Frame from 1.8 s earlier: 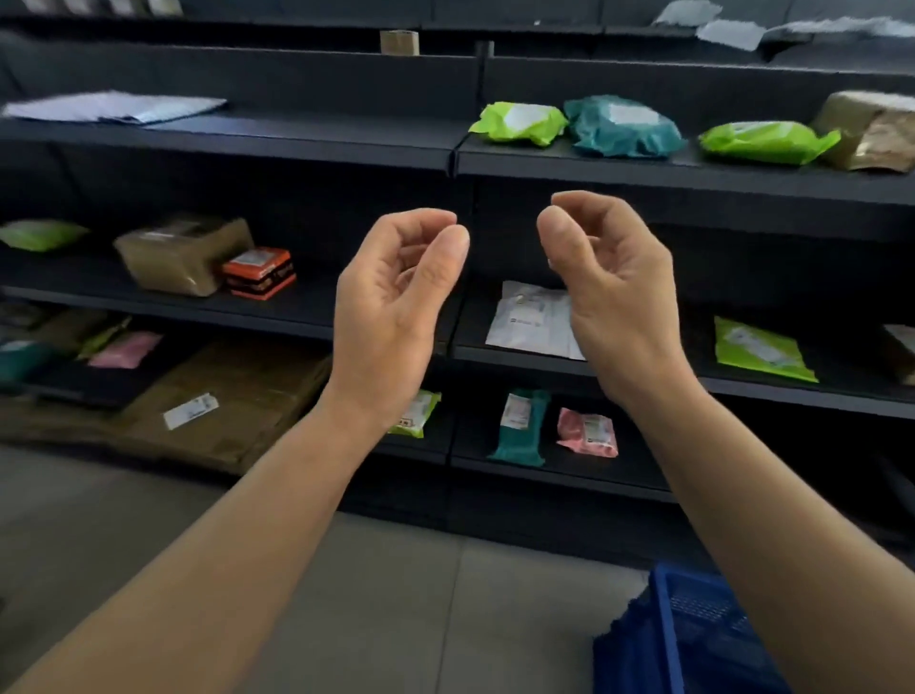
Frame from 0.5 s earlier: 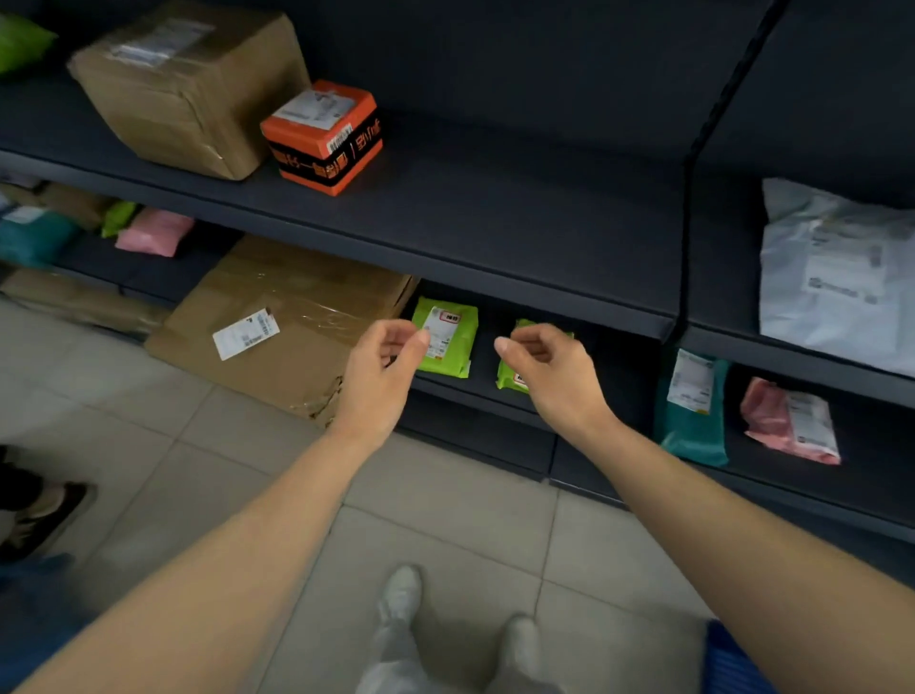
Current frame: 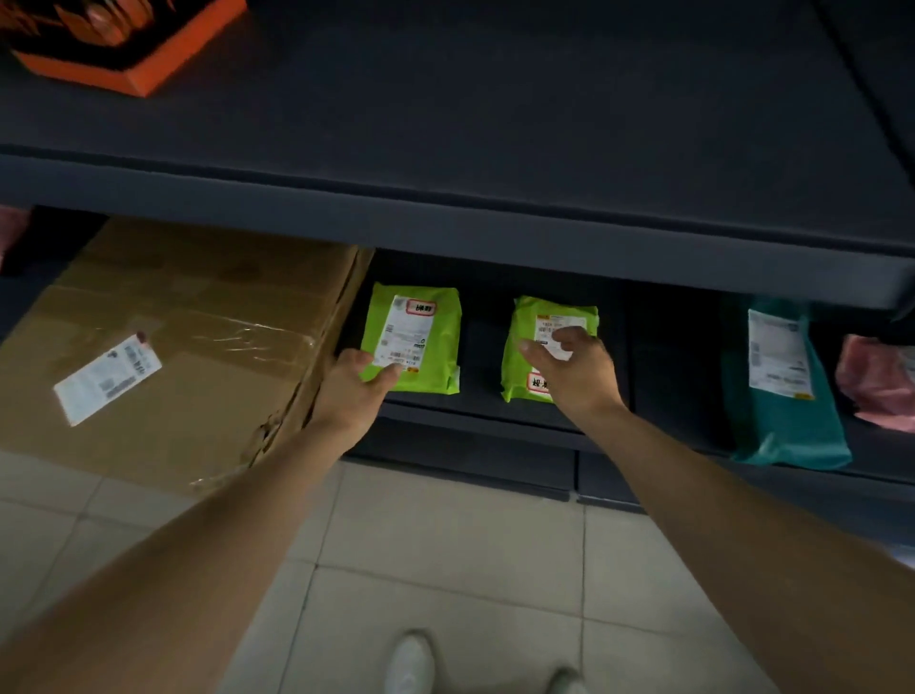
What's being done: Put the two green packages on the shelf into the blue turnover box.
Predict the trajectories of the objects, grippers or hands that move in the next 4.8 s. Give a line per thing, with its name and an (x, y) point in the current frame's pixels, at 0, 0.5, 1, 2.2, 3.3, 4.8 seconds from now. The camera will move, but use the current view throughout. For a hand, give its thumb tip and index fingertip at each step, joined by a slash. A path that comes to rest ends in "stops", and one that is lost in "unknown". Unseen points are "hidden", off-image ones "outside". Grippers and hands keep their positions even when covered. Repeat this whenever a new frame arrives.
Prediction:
larger green mailer package: (412, 338) (393, 335) (408, 331) hidden hidden hidden
smaller green mailer package: (549, 348) (525, 347) (525, 349) hidden hidden hidden
left hand: (396, 364)/(368, 356) (387, 353)/(343, 357) (405, 357)/(394, 350) unknown
right hand: (523, 336)/(551, 331) (517, 346)/(561, 348) (538, 344)/(547, 350) unknown

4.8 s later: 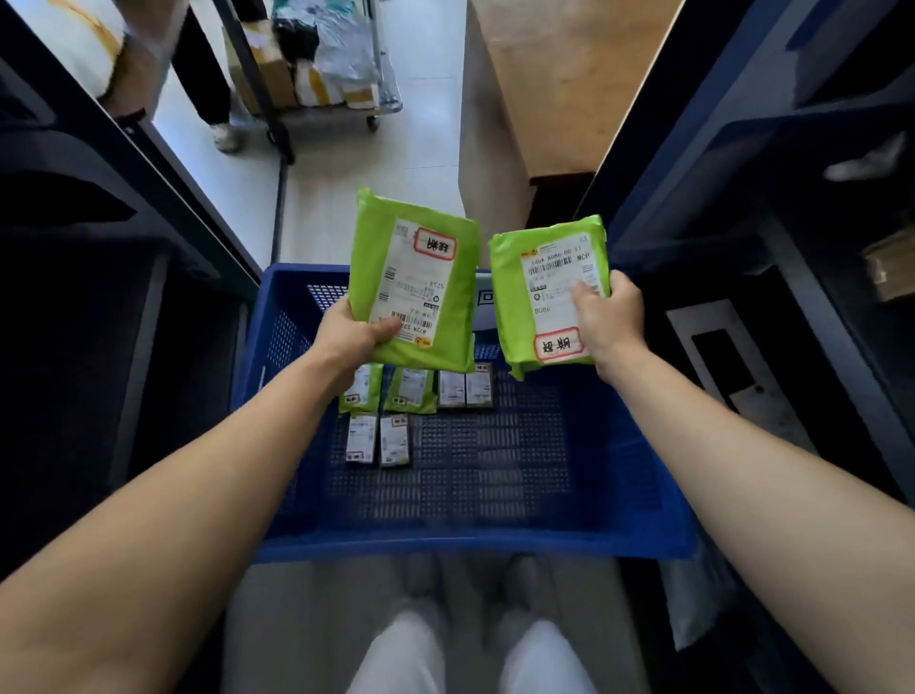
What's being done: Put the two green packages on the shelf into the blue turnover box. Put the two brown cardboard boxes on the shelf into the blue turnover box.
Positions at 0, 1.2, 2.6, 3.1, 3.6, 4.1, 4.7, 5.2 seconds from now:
larger green mailer package: (415, 282) (434, 433) (436, 441) (436, 441) (436, 441) hidden hidden hidden
smaller green mailer package: (552, 296) (478, 433) (479, 441) (479, 441) (479, 441) hidden hidden hidden
left hand: (400, 323)/(387, 302) (425, 446)/(418, 442) (444, 397)/(439, 392) (437, 326)/(440, 322) (366, 121)/(379, 121) unknown
right hand: (577, 281)/(574, 281) (490, 423)/(489, 422) (447, 383)/(453, 396) (448, 322)/(444, 329) (402, 101)/(392, 116) unknown

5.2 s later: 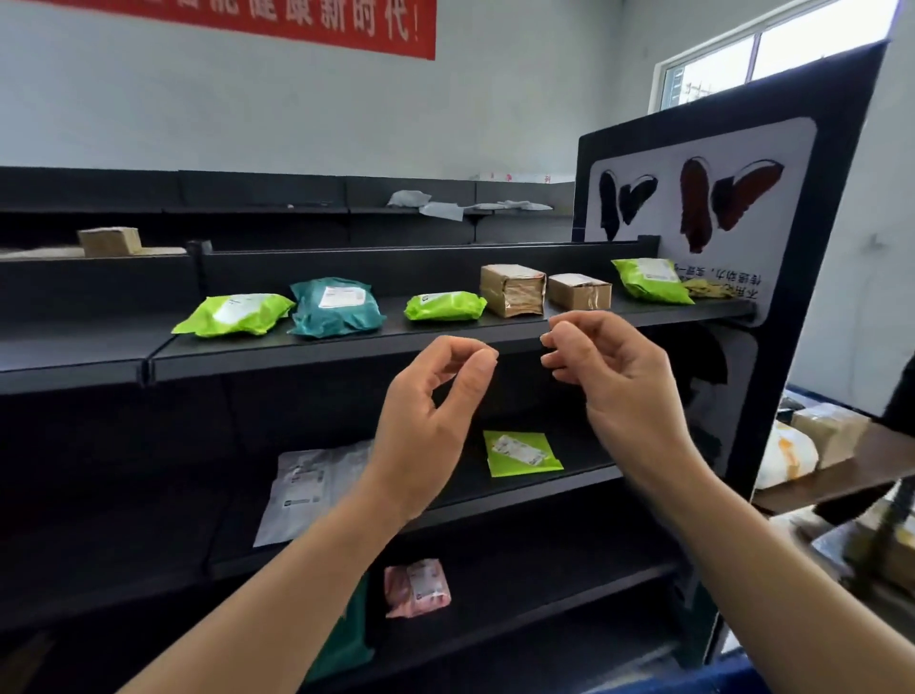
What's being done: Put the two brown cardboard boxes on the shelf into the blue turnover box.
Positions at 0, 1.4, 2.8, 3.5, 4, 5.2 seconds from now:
thick taped brown cardboard box: (512, 289) (512, 289) (513, 290) (510, 295) (515, 287) (617, 291)
flatter brown cardboard box: (579, 292) (579, 292) (577, 287) (564, 277) (560, 270) (687, 274)
left hand: (493, 355)/(506, 362) (489, 290)/(502, 297) (525, 267)/(493, 270) (520, 272)/(504, 288) (522, 272)/(503, 282) (572, 312)/(592, 297)
right hand: (556, 324)/(547, 322) (566, 278)/(562, 275) (572, 286)/(618, 269) (552, 282)/(599, 270) (548, 277)/(591, 266) (640, 313)/(733, 300)

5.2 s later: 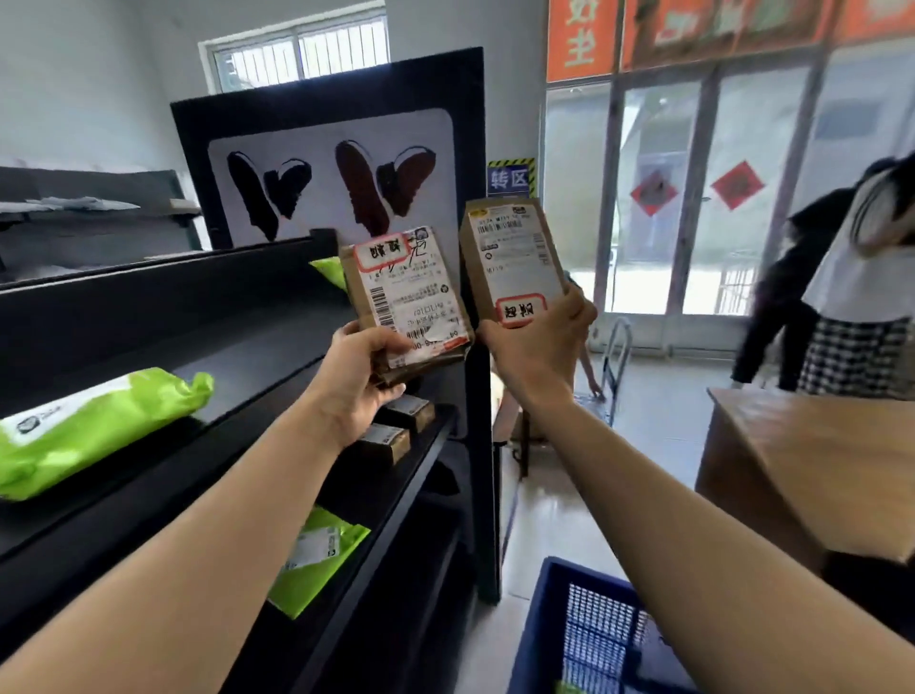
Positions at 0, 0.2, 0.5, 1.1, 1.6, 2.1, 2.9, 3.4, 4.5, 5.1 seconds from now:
thick taped brown cardboard box: (407, 301) (471, 333) (597, 373) outside outside outside outside outside outside outside
flatter brown cardboard box: (513, 263) (594, 293) (721, 334) outside outside outside outside outside outside outside
left hand: (409, 349)/(394, 317) (473, 386)/(466, 353) (594, 426)/(582, 388) (881, 487)/(905, 439) outside (911, 566)/(871, 500) outside/(895, 640) outside outside outside
right hand: (481, 322)/(564, 283) (556, 353)/(649, 315) (676, 403)/(779, 358) outside outside outside outside outside outside outside

